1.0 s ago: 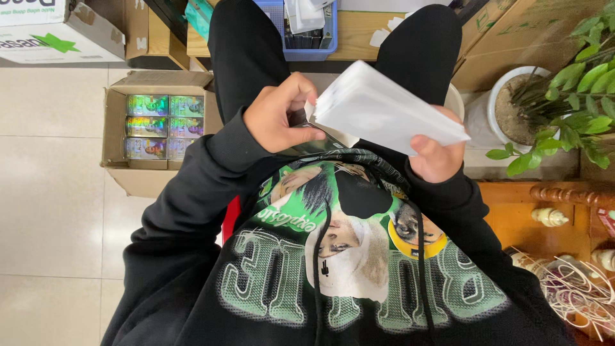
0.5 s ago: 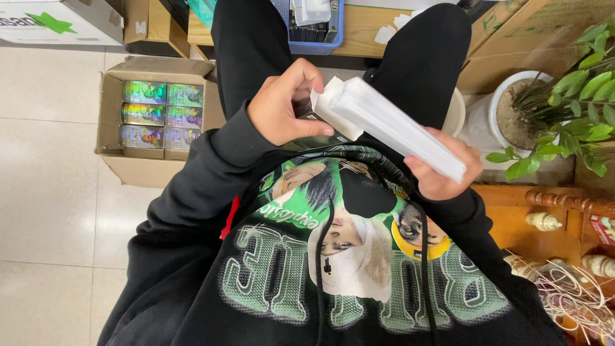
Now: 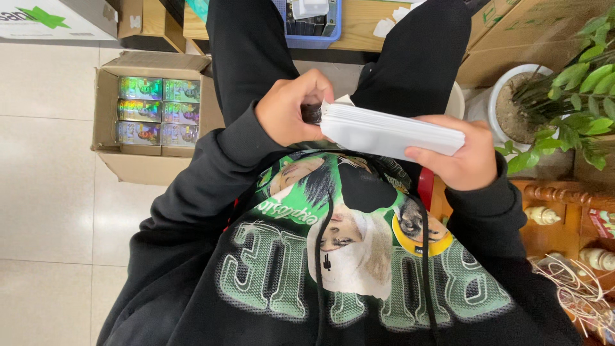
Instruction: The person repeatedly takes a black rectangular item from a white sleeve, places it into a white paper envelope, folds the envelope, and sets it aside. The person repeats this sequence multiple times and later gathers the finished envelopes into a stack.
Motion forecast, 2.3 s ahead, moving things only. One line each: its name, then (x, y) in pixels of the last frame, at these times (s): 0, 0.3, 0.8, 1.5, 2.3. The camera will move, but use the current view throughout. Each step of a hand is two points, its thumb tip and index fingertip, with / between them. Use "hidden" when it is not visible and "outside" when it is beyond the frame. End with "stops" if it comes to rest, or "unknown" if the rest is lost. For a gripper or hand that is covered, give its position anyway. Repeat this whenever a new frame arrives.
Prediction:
stack of white sleeves: (389, 133) (402, 120) (398, 133) (392, 149) (364, 85)
black retail box with white flaps: (317, 119) (318, 116) (322, 123) (327, 138) (325, 113)
left hand: (338, 142)/(328, 106) (341, 133)/(328, 95) (343, 144)/(352, 107) (340, 160)/(343, 134) (341, 114)/(333, 90)
right hand: (408, 154)/(417, 129) (419, 143)/(429, 117) (415, 154)/(424, 128) (409, 169)/(410, 140) (369, 93)/(380, 70)

